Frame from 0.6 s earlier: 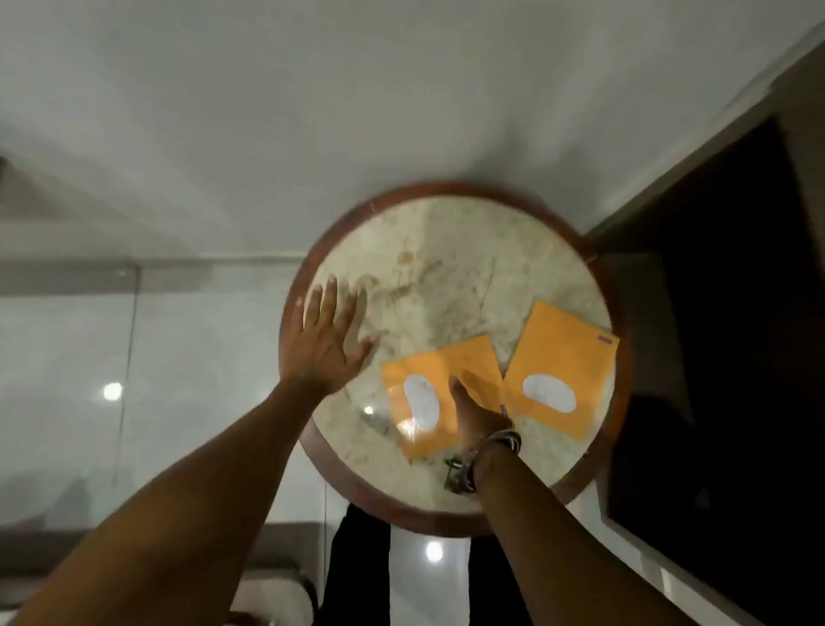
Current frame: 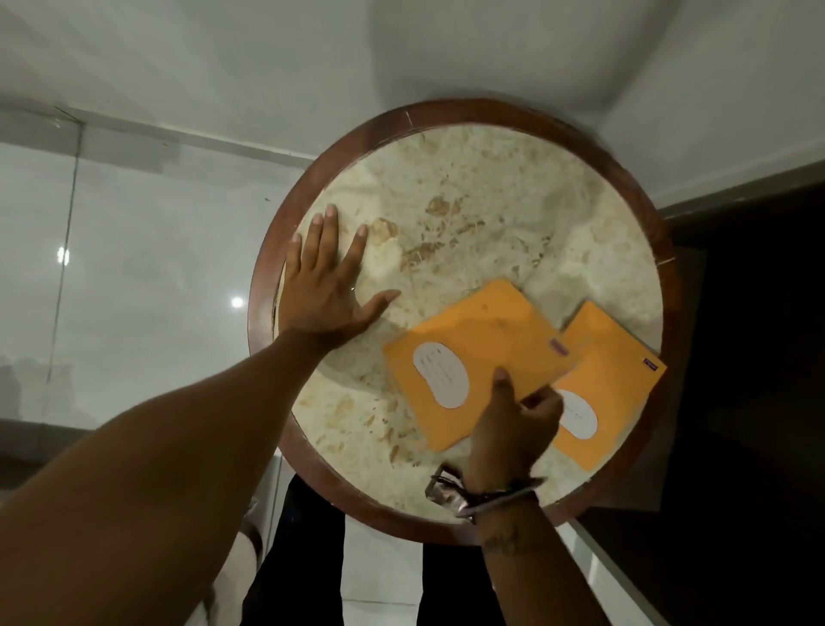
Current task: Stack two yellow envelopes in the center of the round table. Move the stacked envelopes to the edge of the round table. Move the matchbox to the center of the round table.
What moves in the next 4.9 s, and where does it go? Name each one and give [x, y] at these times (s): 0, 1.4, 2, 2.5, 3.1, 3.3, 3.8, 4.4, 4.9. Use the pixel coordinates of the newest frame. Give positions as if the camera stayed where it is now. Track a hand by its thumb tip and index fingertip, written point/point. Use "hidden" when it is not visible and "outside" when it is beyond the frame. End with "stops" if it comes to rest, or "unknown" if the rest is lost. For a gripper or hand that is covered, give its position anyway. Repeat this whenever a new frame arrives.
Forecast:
yellow envelope with white label: [480, 361] [470, 262] hidden hidden [510, 331] hidden hidden hidden hidden
yellow envelope with white label: [602, 383] [602, 363] [468, 258] [463, 258] [512, 348] [542, 288] [595, 256] [603, 258] [603, 258]
small black and red matchbox: [449, 490] [449, 490] [449, 490] [449, 490] [449, 490] [449, 490] [449, 490] [449, 490] [486, 288]
left hand: [392, 289]/[358, 224] [388, 288]/[352, 226] [386, 288]/[351, 224] [440, 238]/[391, 252] [474, 323]/[461, 324] [517, 298]/[493, 293] [587, 251]/[539, 230] [444, 335]/[408, 257] [441, 342]/[403, 268]
right hand: [497, 372]/[515, 382] [619, 371]/[658, 386] [503, 250]/[521, 230] [487, 248]/[532, 253] [530, 337]/[561, 314] [574, 306]/[598, 285] [621, 261]/[629, 266] [449, 532]/[474, 452] [463, 283]/[491, 290]

